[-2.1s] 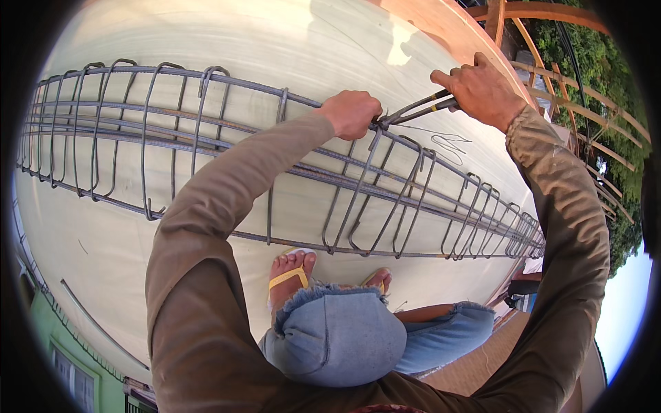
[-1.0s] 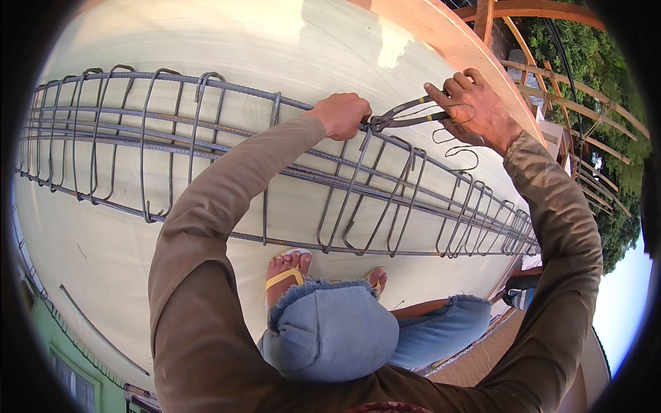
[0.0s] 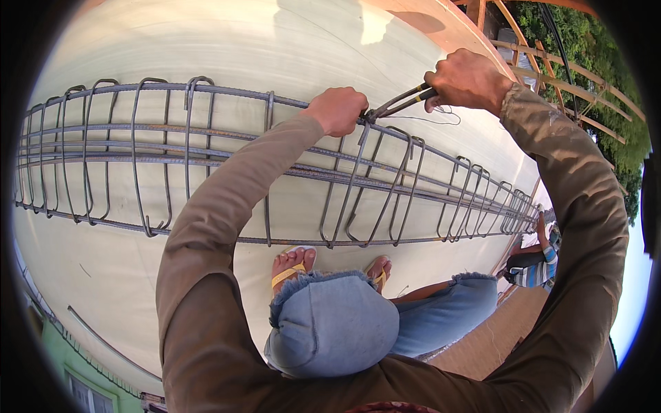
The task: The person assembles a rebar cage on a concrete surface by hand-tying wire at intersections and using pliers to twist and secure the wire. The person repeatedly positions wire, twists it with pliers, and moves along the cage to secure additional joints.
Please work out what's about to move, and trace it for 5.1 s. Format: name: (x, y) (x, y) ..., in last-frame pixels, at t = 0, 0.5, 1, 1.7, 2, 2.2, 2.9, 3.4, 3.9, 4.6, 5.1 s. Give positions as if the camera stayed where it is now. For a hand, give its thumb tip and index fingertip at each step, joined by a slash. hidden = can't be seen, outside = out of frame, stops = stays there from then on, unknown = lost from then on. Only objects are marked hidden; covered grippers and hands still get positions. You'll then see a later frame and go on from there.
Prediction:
black-handled pliers: (401, 103) (405, 103) (417, 112) (405, 104) (406, 108) (417, 113) (417, 116) (405, 104) (413, 115) (404, 110) (421, 131)
thin tie wire: (434, 118) (442, 166) (409, 66) (425, 113) (435, 157) (429, 181) (444, 79) (422, 113) (357, 183) (422, 123) (390, 148)
left hand: (342, 115)/(353, 115) (344, 117)/(351, 117) (341, 116)/(348, 116) (339, 114)/(349, 113) (342, 112)/(350, 113) (341, 111)/(350, 112) (342, 113)/(352, 113) (342, 113)/(350, 111) (341, 113)/(350, 109) (398, 145)/(388, 144) (387, 133)/(398, 136)
right hand: (435, 107)/(441, 78) (447, 102)/(423, 75) (430, 97)/(454, 117) (439, 102)/(442, 86) (435, 109)/(449, 101) (448, 139)/(462, 130) (423, 111)/(455, 126) (435, 105)/(436, 78) (441, 119)/(441, 97) (432, 104)/(435, 85) (440, 140)/(433, 135)

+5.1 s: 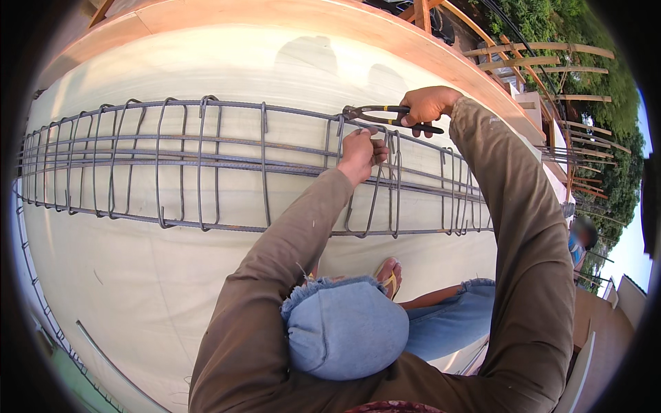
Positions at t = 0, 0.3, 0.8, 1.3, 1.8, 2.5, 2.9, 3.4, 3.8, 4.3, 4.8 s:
black-handled pliers: (384, 115) (379, 107) (378, 117) (421, 185) (446, 275) (453, 273) stops
thin tie wire: (370, 145) (373, 179) (369, 185) (364, 223) (348, 224) (352, 258) (353, 207) (342, 212) (334, 215) (324, 219) (344, 180)
rectangular steel stirrup: (365, 194) (365, 194) (365, 194) (365, 194) (365, 194) (365, 194) (350, 171) (343, 166) (340, 163) (356, 172) (370, 180)
rectangular steel stirrup: (395, 184) (395, 184) (395, 184) (395, 184) (395, 184) (390, 183) (405, 181) (413, 185) (413, 187) (412, 187) (406, 183)
left hand: (364, 131)/(375, 133) (364, 135)/(375, 134) (364, 143)/(375, 142) (380, 180)/(387, 185) (362, 177)/(367, 183) (362, 224)/(357, 243) (364, 218)/(342, 222) (352, 198)/(347, 185) (342, 192)/(337, 190) (356, 194)/(341, 194) (344, 193)/(338, 194)
right hand: (406, 122)/(403, 123) (417, 109)/(394, 106) (403, 138)/(414, 133) (440, 210)/(424, 189) (437, 289)/(448, 279) (385, 192)/(382, 181) (395, 193)/(391, 193) (398, 196)/(396, 196) (399, 195)/(398, 197) (399, 197)/(395, 196) (399, 200)/(391, 190)

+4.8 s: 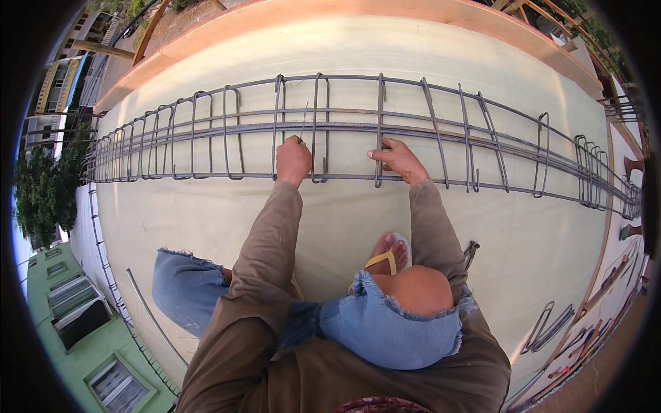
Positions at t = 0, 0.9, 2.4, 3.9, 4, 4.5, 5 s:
thin tie wire: (302, 132) (313, 189) (389, 174) (387, 177) (388, 176) (387, 174) (386, 171)
rectangular steel stirrup: (435, 131) (435, 124) (411, 118) (419, 133) stops
left hand: (301, 144)/(300, 146) (338, 162)/(335, 168) (394, 175)/(397, 177) stops
right hand: (369, 148)/(380, 145) (440, 136)/(451, 129) (415, 148)/(414, 155) (464, 154)/(461, 156) (463, 155)/(462, 157) (499, 159)/(497, 163) (493, 158)/(487, 158)

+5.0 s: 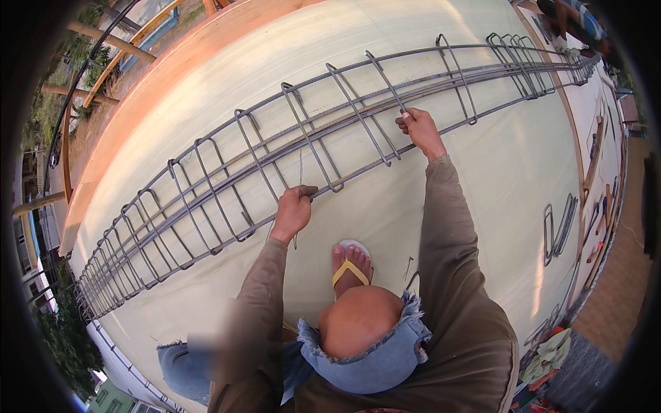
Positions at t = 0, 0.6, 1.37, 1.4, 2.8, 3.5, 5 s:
black-handled pliers: (427, 220) (427, 220) hidden hidden (456, 228) (581, 362) hidden
thin tie wire: (301, 191) (300, 191) (301, 193) (301, 193) (307, 241) hidden hidden
left hand: (303, 199)/(314, 190) (302, 198)/(314, 189) (302, 204)/(315, 192) (303, 205)/(315, 192) (312, 269)/(314, 273) (600, 213)/(607, 304) unknown
right hand: (404, 113)/(399, 116) (450, 140)/(454, 136) (418, 153)/(423, 151) (416, 157)/(420, 155) (450, 244)/(454, 235) (574, 399)/(556, 375) unknown

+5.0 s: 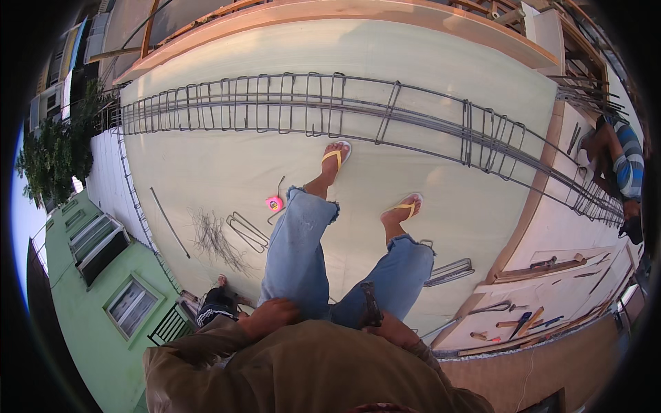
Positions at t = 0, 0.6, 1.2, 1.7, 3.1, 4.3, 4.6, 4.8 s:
black-handled pliers: (371, 307) (446, 194) (439, 194) stops
left hand: (294, 327)/(294, 318) (356, 148)/(353, 146) (388, 111)/(390, 115) (387, 110)/(391, 114) (390, 114)/(388, 121) (375, 144)/(365, 143) stops
right hand: (361, 329)/(366, 310) (444, 204)/(453, 196) (438, 178)/(443, 175) (388, 145)/(397, 147) (389, 147)/(398, 151) (387, 127)/(390, 120) (389, 130)/(391, 123) (389, 132)/(390, 124)

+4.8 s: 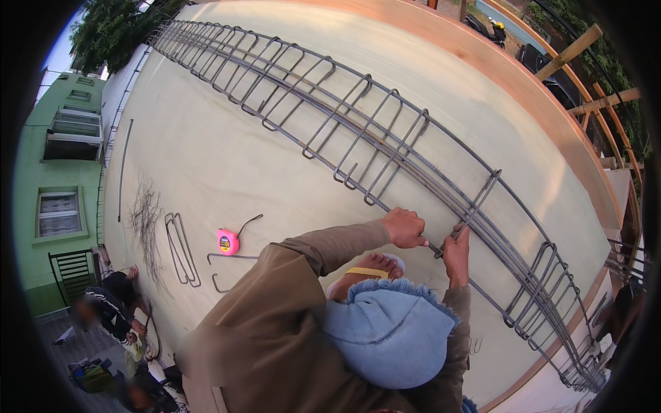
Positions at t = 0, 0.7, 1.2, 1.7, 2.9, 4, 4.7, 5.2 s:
rectangular steel stirrup: (471, 211) (468, 210) (466, 209) (463, 208) (459, 206) (457, 207) (461, 211) (461, 213)
left hand: (425, 245)/(411, 236) (426, 246)/(411, 237) (425, 246)/(410, 236) (398, 173)/(395, 153) (425, 254)/(414, 241) (420, 257)/(409, 247) stops
right hand: (448, 239)/(454, 228) (443, 238)/(450, 227) (440, 239)/(447, 228) (437, 237)/(445, 225) (430, 233)/(440, 223) (477, 173)/(469, 177) (501, 170)/(500, 183) (488, 178)/(490, 182)

